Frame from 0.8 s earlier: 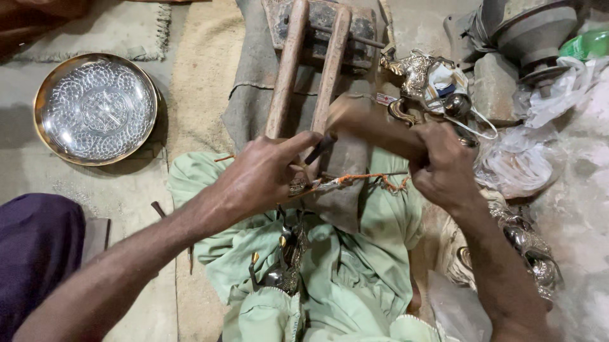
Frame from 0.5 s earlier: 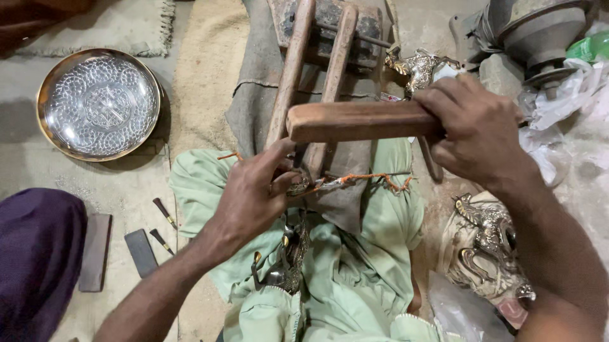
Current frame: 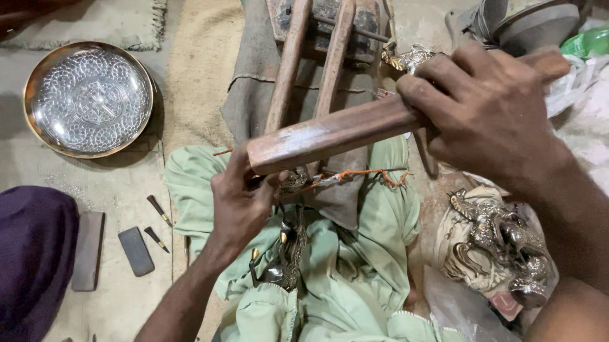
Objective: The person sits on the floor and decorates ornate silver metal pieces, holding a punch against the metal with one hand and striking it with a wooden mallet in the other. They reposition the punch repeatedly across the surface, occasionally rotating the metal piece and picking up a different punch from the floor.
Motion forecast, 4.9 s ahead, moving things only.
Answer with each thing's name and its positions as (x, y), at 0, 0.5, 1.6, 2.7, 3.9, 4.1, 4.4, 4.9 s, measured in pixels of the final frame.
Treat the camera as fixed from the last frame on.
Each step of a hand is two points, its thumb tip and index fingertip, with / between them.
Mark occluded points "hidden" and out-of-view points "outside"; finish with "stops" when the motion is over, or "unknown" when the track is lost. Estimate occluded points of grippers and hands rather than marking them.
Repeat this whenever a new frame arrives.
wooden mallet bar: (407, 112) (375, 70) (437, 130) (379, 101) (380, 54) (392, 68) (394, 86) (406, 115)
dark metal punch: (288, 148) (269, 150) (318, 159) (274, 155) (254, 148) (258, 144) (281, 143) (298, 156)
left hand: (280, 174)/(270, 145) (277, 168)/(267, 137) (294, 166)/(327, 149) (274, 172)/(274, 142) (270, 169)/(250, 140) (272, 167)/(256, 135) (278, 169)/(285, 129) (270, 168)/(307, 147)
right hand: (425, 108)/(411, 84) (420, 83)/(390, 44) (403, 151)/(422, 132) (405, 107)/(384, 67) (386, 71)/(348, 40) (411, 81)/(372, 45) (427, 102)/(406, 65) (420, 111)/(426, 89)

